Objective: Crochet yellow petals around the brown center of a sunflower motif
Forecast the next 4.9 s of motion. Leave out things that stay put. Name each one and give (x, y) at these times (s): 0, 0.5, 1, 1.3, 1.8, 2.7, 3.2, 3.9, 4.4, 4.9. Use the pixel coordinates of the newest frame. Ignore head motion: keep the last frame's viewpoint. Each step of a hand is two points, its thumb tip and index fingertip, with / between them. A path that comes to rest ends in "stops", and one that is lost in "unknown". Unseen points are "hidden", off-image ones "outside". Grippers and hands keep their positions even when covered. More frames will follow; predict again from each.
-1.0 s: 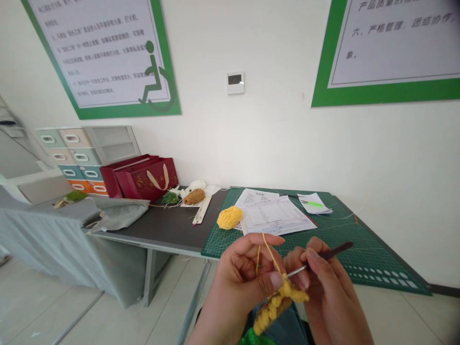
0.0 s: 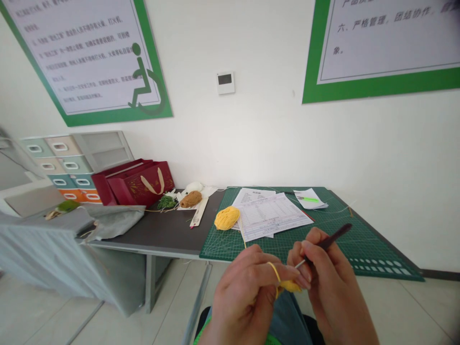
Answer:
crochet hook with dark handle: (318, 248) (331, 251) (307, 251) (300, 248) (303, 257) (312, 256) (323, 258) (313, 309) (303, 298) (304, 288)
yellow and brown crocheted sunflower: (283, 288) (278, 287) (275, 302) (271, 306) (270, 311) (264, 318) (260, 322) (262, 309) (262, 304) (276, 305)
left hand: (276, 280)/(309, 284) (275, 284)/(298, 278) (284, 266)/(274, 245) (290, 264)/(271, 234) (289, 283)/(263, 225) (291, 283)/(263, 234) (289, 287)/(266, 241) (276, 279)/(266, 245) (270, 256)/(262, 235) (288, 274)/(269, 231)
right hand: (298, 236)/(310, 257) (307, 238)/(318, 261) (300, 236)/(305, 256) (298, 240)/(298, 256) (298, 255)/(293, 260) (310, 258)/(302, 260) (319, 266)/(310, 263) (299, 293)/(292, 299) (290, 290)/(287, 285) (291, 277)/(289, 274)

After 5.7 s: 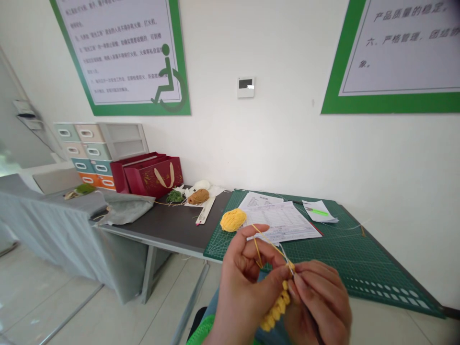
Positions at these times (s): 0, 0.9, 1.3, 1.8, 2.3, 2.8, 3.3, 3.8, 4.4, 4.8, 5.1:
crochet hook with dark handle: (302, 297) (332, 268) (340, 274) (305, 268) (300, 294) (321, 267) (317, 276) (313, 267) (304, 264) (299, 268) (299, 267)
yellow and brown crocheted sunflower: (277, 302) (266, 304) (264, 304) (266, 318) (273, 319) (272, 318) (274, 309) (264, 307) (260, 309) (256, 310) (255, 310)
left hand: (299, 271)/(268, 229) (291, 284)/(275, 244) (286, 283)/(276, 252) (291, 286)/(276, 243) (298, 280)/(272, 237) (296, 306)/(284, 250) (295, 289)/(268, 228) (291, 286)/(265, 235) (288, 280)/(259, 228) (285, 276)/(257, 227) (285, 273)/(258, 227)
right hand: (288, 277)/(293, 287) (319, 259)/(314, 279) (322, 262)/(319, 284) (297, 255)/(299, 275) (285, 282)/(293, 290) (326, 260)/(314, 279) (296, 273)/(296, 274) (300, 267)/(298, 266) (292, 263)/(290, 263) (283, 266)/(285, 267) (284, 265)/(285, 267)

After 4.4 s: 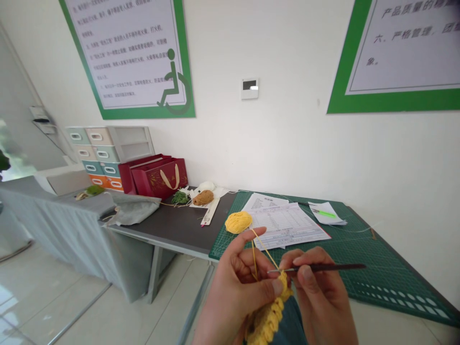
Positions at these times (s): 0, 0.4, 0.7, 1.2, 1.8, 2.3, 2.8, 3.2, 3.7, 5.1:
crochet hook with dark handle: (313, 268) (309, 272) (308, 271) (311, 275) (312, 276) (310, 277) (311, 277) (313, 279) (301, 299) (322, 274)
yellow and brown crocheted sunflower: (269, 314) (265, 315) (264, 315) (264, 316) (263, 320) (261, 320) (260, 322) (258, 324) (266, 325) (270, 329)
left hand: (298, 285)/(266, 231) (294, 281)/(264, 229) (294, 278)/(265, 229) (295, 280)/(265, 230) (291, 283)/(263, 231) (293, 299)/(264, 233) (292, 299)/(263, 234) (287, 295)/(261, 235) (291, 294)/(267, 237) (300, 294)/(272, 238)
right hand: (301, 266)/(298, 267) (291, 270)/(293, 271) (293, 268)/(294, 271) (295, 272)/(297, 275) (295, 272)/(296, 275) (294, 272)/(294, 277) (297, 273)/(296, 276) (298, 274)/(296, 278) (279, 291)/(282, 293) (319, 273)/(309, 276)

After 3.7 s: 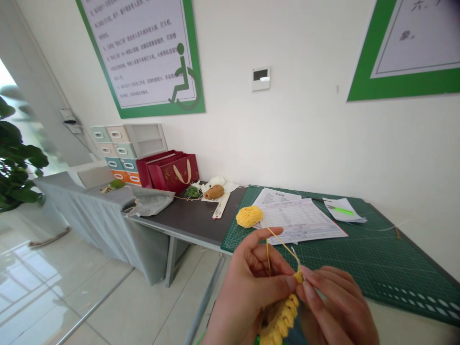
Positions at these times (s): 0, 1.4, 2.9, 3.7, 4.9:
crochet hook with dark handle: (318, 293) (342, 270) (317, 302) (328, 304) (337, 309)
yellow and brown crocheted sunflower: (280, 315) (285, 319) (286, 313) (290, 315) (297, 322)
left hand: (307, 288)/(280, 231) (318, 288)/(286, 231) (313, 278)/(282, 230) (315, 289)/(297, 242) (324, 297)/(304, 246)
right hand: (293, 284)/(298, 286) (338, 269)/(327, 271) (303, 281)/(306, 293) (310, 282)/(313, 296) (311, 286)/(318, 295)

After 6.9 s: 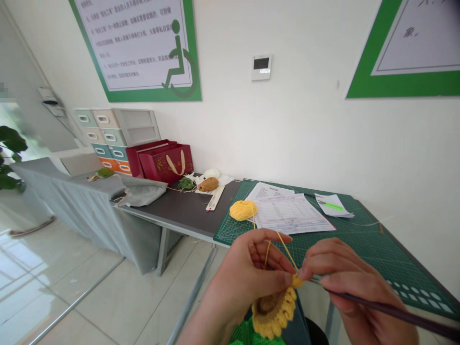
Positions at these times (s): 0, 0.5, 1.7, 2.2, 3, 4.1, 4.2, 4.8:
crochet hook with dark handle: (368, 304) (320, 300) (328, 261) (359, 272) (325, 261) (343, 268) (341, 267) (346, 268)
yellow and brown crocheted sunflower: (274, 307) (290, 305) (277, 291) (282, 299) (280, 297) (282, 263) (282, 263) (276, 260)
left hand: (313, 286)/(292, 243) (315, 282)/(291, 235) (306, 267)/(284, 231) (309, 292)/(301, 244) (312, 280)/(296, 237) (307, 265)/(278, 221) (304, 260)/(279, 222) (299, 257)/(273, 218)
right hand: (334, 296)/(321, 289) (306, 279)/(305, 283) (312, 255)/(312, 261) (335, 267)/(331, 267) (309, 260)/(306, 262) (322, 255)/(325, 257) (322, 254)/(326, 257) (317, 256)/(317, 255)

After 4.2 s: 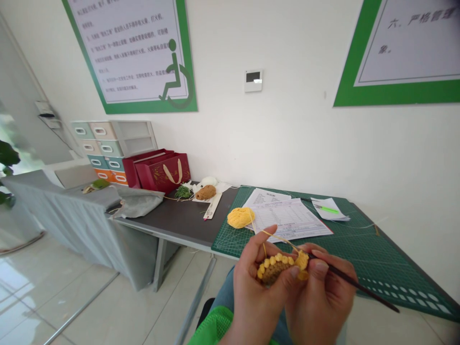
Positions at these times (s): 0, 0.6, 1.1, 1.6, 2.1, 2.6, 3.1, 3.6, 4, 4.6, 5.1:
crochet hook with dark handle: (335, 271) (339, 272) (324, 257) (339, 254) (359, 262) (347, 312) (333, 305) (359, 266) (342, 257) (323, 255) (337, 257)
yellow and brown crocheted sunflower: (279, 270) (273, 267) (275, 273) (273, 272) (274, 272) (272, 270) (275, 271) (268, 265) (265, 264) (265, 265) (271, 270)
left hand: (300, 266)/(275, 229) (295, 263)/(269, 225) (309, 285)/(278, 230) (299, 278)/(282, 235) (300, 277)/(284, 237) (302, 278)/(283, 236) (305, 273)/(279, 233) (291, 268)/(280, 234) (295, 267)/(280, 235) (299, 269)/(283, 242) (301, 273)/(285, 241)
right hand: (317, 259)/(320, 262) (312, 261)/(312, 261) (322, 258)/(310, 259) (335, 257)/(324, 257) (336, 268)/(326, 266) (322, 290)/(314, 288) (308, 280)/(310, 291) (321, 263)/(315, 262) (320, 254)/(315, 262) (308, 248)/(310, 264) (313, 257)/(310, 256)

